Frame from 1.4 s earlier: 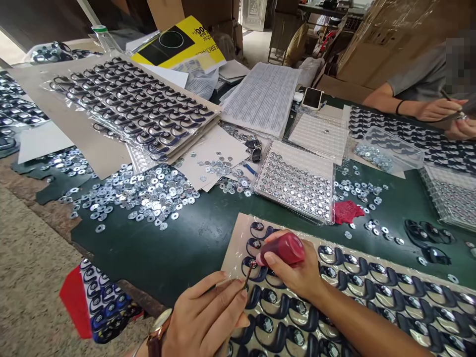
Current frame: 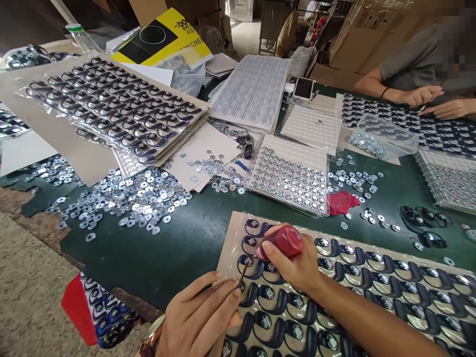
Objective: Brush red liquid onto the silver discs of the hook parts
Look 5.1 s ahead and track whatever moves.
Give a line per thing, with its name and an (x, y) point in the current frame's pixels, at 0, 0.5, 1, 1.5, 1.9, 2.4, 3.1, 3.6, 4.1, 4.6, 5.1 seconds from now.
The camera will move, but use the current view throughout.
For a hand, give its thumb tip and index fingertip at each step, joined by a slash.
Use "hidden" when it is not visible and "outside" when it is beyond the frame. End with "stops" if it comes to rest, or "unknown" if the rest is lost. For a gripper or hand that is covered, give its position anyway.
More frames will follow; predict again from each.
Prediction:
red squeeze bottle: (282, 242) (283, 242) (283, 244) (279, 247) (282, 253) (278, 250) (277, 265) (267, 275) (270, 271) (271, 270) (274, 268)
thin brush: (239, 284) (235, 283) (232, 280) (219, 276) (214, 261) (241, 289) (227, 318) (227, 324) (229, 322) (229, 321) (225, 318)
left hand: (233, 315)/(243, 297) (225, 303)/(241, 291) (223, 297)/(239, 285) (215, 277)/(230, 275) (215, 258)/(229, 264) (237, 330)/(243, 305) outside/(226, 336) outside/(232, 343) outside/(230, 338) outside/(232, 339) (211, 356)/(232, 331)
right hand: (266, 245)/(267, 240) (266, 244)/(267, 244) (265, 247)/(266, 243) (262, 252)/(264, 245) (264, 259)/(267, 247) (261, 258)/(262, 244) (258, 273)/(261, 259) (249, 287)/(252, 270) (253, 278)/(255, 267) (254, 275)/(257, 264) (257, 273)/(260, 271)

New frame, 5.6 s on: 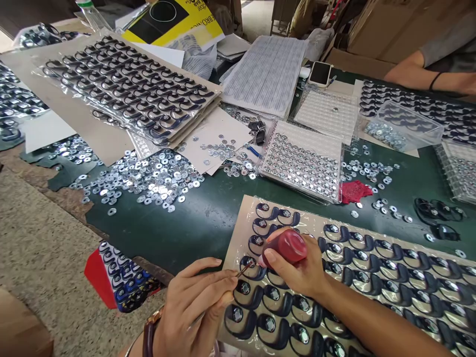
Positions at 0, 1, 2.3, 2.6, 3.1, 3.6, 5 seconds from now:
red squeeze bottle: (284, 247) (296, 257) (280, 277) (283, 277) (284, 279) (283, 282) (269, 305)
thin brush: (232, 281) (220, 300) (232, 330) (233, 331) (232, 329) (222, 327) outside
left hand: (222, 293)/(238, 286) (211, 316)/(228, 306) outside/(235, 347) outside/(237, 347) outside/(235, 346) (213, 345)/(230, 334) outside
right hand: (266, 252)/(268, 246) (276, 267)/(278, 254) (263, 282)/(266, 269) (266, 280)/(268, 273) (265, 282)/(266, 275) (264, 287)/(265, 281) (249, 320)/(252, 298)

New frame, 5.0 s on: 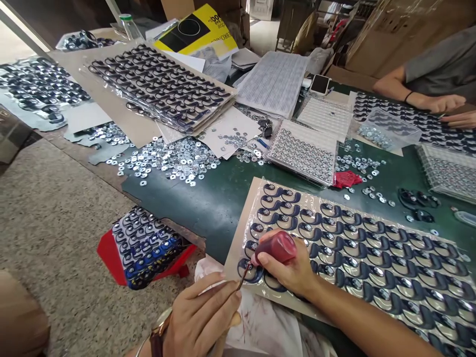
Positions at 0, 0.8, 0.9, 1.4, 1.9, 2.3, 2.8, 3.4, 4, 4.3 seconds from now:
red squeeze bottle: (275, 248) (280, 244) (281, 244) (282, 245) (283, 246) (284, 246) (279, 250) (295, 238) (319, 260) (313, 260)
thin brush: (239, 289) (239, 287) (239, 287) (238, 285) (232, 279) (229, 278) (221, 278) (213, 270) (270, 297) (273, 293)
left hand: (229, 318)/(242, 301) (224, 313)/(241, 300) (225, 313)/(240, 299) (227, 313)/(241, 299) (223, 293)/(237, 287) (222, 288)/(235, 284) (220, 281)/(233, 277) (217, 268)/(227, 268) (260, 338)/(272, 308) (264, 333)/(274, 305)
right hand: (260, 257)/(261, 245) (265, 250)/(266, 242) (266, 250)/(267, 242) (265, 251)/(267, 245) (266, 251)/(269, 248) (266, 251)/(269, 248) (262, 258)/(264, 250) (282, 247)/(279, 238) (299, 263)/(302, 252) (295, 265)/(297, 253)

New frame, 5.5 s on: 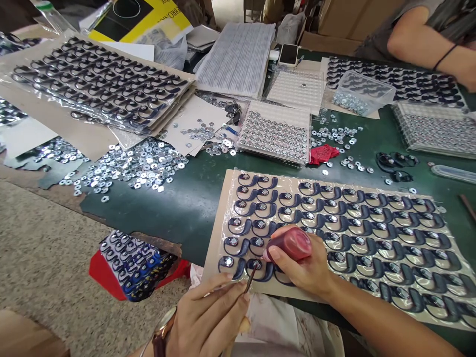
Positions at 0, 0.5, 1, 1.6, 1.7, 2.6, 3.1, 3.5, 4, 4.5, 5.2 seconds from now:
red squeeze bottle: (290, 245) (291, 245) (291, 247) (288, 279) (292, 292) (345, 204) (289, 216) (284, 221) (284, 219) (287, 217) (290, 218)
thin brush: (246, 291) (246, 289) (243, 287) (224, 264) (223, 265) (238, 274) (249, 255) (252, 255) stops
left hand: (237, 331)/(250, 304) (236, 326)/(249, 302) (234, 308)/(251, 296) (227, 265)/(240, 267) (226, 265)/(239, 268) (221, 291)/(238, 280) (241, 289)/(253, 269) (239, 287)/(252, 270) (244, 283)/(254, 267) (246, 277)/(252, 266) (245, 277)/(257, 263)
right hand: (272, 250)/(273, 242) (273, 249)/(274, 248) (273, 252)/(274, 248) (265, 295)/(268, 261) (270, 309)/(271, 266) (347, 197)/(328, 197) (271, 224)/(274, 215) (267, 229)/(269, 221) (268, 225)/(269, 218) (271, 221)/(273, 218) (273, 221)/(274, 221)

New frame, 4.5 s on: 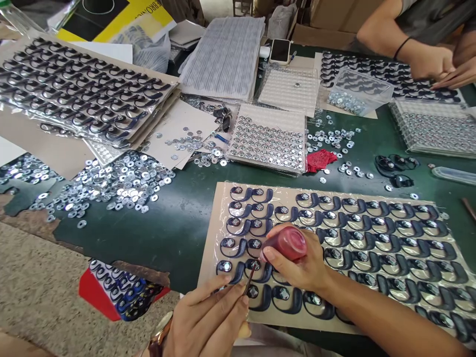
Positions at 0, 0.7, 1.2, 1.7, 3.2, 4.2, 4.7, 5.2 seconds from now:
red squeeze bottle: (284, 244) (287, 244) (287, 246) (286, 263) (294, 206) (279, 228) (281, 224) (285, 221)
thin brush: (246, 289) (246, 289) (240, 287) (218, 273) hidden (249, 267) stops
left hand: (240, 325)/(247, 305) (239, 324)/(253, 304) (228, 309)/(247, 295) (220, 275)/(235, 276) unknown
right hand: (267, 249)/(268, 245) (269, 249)/(270, 247) (268, 252)/(269, 248) (265, 274)/(269, 253) (286, 202)/(284, 213) (262, 238)/(262, 225) (265, 229)/(267, 221) (267, 227)/(270, 221)

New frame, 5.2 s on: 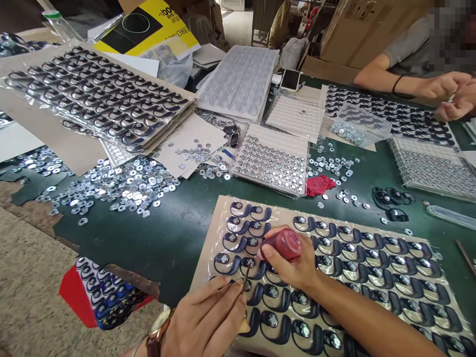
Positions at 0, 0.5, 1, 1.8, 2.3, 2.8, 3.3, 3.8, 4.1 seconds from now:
red squeeze bottle: (282, 245) (281, 244) (280, 246) (291, 228) (281, 224) (279, 225) (281, 223) (282, 221) (283, 219)
thin brush: (243, 286) (243, 283) (230, 279) (216, 281) (248, 261) (250, 259) stops
left hand: (230, 332)/(244, 305) (231, 325)/(244, 301) (222, 291)/(238, 284) (220, 281)/(234, 277) (243, 290)/(251, 273) (246, 295)/(254, 278) (246, 294)/(253, 277) (246, 292)/(253, 277) (238, 289)/(250, 272)
right hand: (265, 248)/(268, 242) (265, 246)/(267, 246) (263, 250)/(267, 248) (279, 238)/(277, 233) (266, 226)/(268, 220) (264, 229)/(266, 222) (265, 226)/(268, 220) (266, 223)/(268, 220) (269, 220)/(270, 224)

